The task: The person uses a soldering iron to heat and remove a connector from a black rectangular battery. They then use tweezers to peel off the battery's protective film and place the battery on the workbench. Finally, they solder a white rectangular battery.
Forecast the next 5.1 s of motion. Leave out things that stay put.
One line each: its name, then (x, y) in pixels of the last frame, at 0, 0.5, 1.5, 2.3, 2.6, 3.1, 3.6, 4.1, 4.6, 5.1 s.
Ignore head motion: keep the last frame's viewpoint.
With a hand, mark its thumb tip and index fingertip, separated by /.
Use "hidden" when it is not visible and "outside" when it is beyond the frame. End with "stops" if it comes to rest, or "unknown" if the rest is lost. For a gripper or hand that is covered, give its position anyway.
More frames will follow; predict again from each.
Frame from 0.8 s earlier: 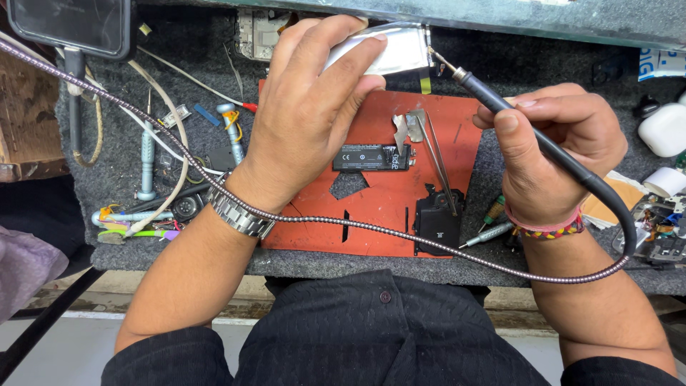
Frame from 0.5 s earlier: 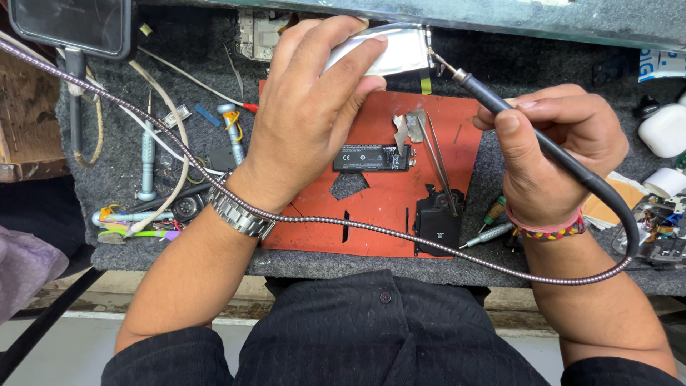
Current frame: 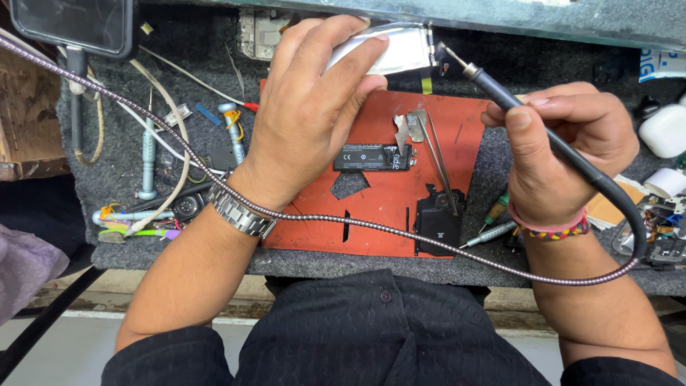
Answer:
black-handled soldering iron: (533, 123) (573, 96) (521, 101) (522, 125) (519, 120) (635, 107) (499, 168) (481, 173) (537, 178) (575, 176)
silver-white rectangular battery: (378, 51) (379, 52) (380, 57) (377, 55) (376, 57) (397, 127) (359, 202) (367, 219) stops
metal tweezers: (437, 161) (437, 161) (437, 161) (437, 161) (437, 161) (437, 161) (437, 161) (442, 176) (496, 196) (528, 208)
small round tin of flux: hidden hidden hidden hidden hidden hidden (323, 127) (323, 127) (323, 127) (340, 146)
left hand: (375, 87)/(375, 46) (377, 90)/(375, 48) (385, 95)/(386, 49) (376, 94)/(384, 46) (381, 95)/(383, 49) (392, 163)/(401, 121) (356, 228)/(355, 200) (365, 241)/(363, 214) (359, 214)/(350, 184) (352, 175)/(331, 118)
right hand: (517, 109)/(539, 109) (557, 151)/(547, 110) (524, 172)/(501, 114) (502, 122)/(526, 117) (495, 127)/(525, 125) (561, 128)/(622, 117) (438, 193)/(479, 176) (448, 189)/(466, 173) (490, 186)/(522, 195) (490, 197)/(567, 197)

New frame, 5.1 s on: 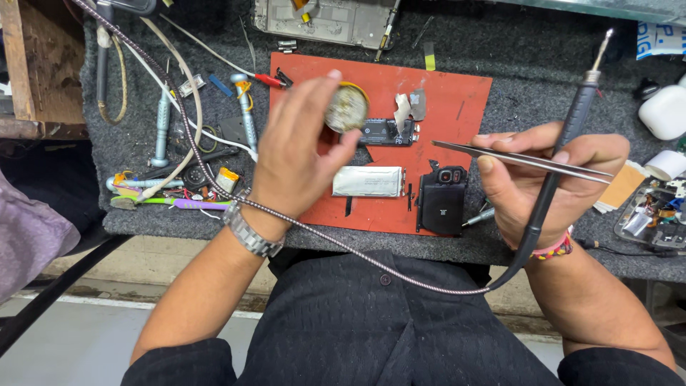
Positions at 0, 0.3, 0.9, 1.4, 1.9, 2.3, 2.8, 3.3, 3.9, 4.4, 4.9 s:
black-handled soldering iron: (569, 131) (557, 133) (496, 143) (532, 127) (548, 130) (540, 167) (525, 196) (536, 146) (612, 133) (524, 171) (519, 167)
silver-white rectangular battery: (367, 181) (367, 181) (367, 181) (367, 181) (367, 178) (369, 184) (363, 181) (363, 159) (388, 126) (379, 128) (380, 130)
metal tweezers: (523, 160) (503, 165) (455, 168) (491, 155) (508, 155) (498, 202) (476, 222) (498, 165) (525, 121) stops
small round tin of flux: (344, 107) (389, 150) (395, 160) (332, 106) stops
left hand: (355, 136)/(336, 72) (398, 181)/(378, 112) (401, 187)/(378, 120) (352, 140)/(323, 85) (375, 200)/(380, 159) (375, 216)/(387, 164) (366, 211)/(382, 165) (370, 188)/(378, 136) (391, 153)/(405, 98) (381, 155)/(389, 101) (384, 160)/(390, 102)
right hand: (488, 158)/(561, 152) (473, 160)/(545, 151) (429, 166)/(482, 157) (464, 151)/(529, 137) (491, 161)/(553, 141) (485, 212)/(538, 187) (459, 223)/(509, 219) (478, 167)/(525, 154) outside/(591, 131) (492, 166)/(515, 156) (487, 162)/(507, 152)

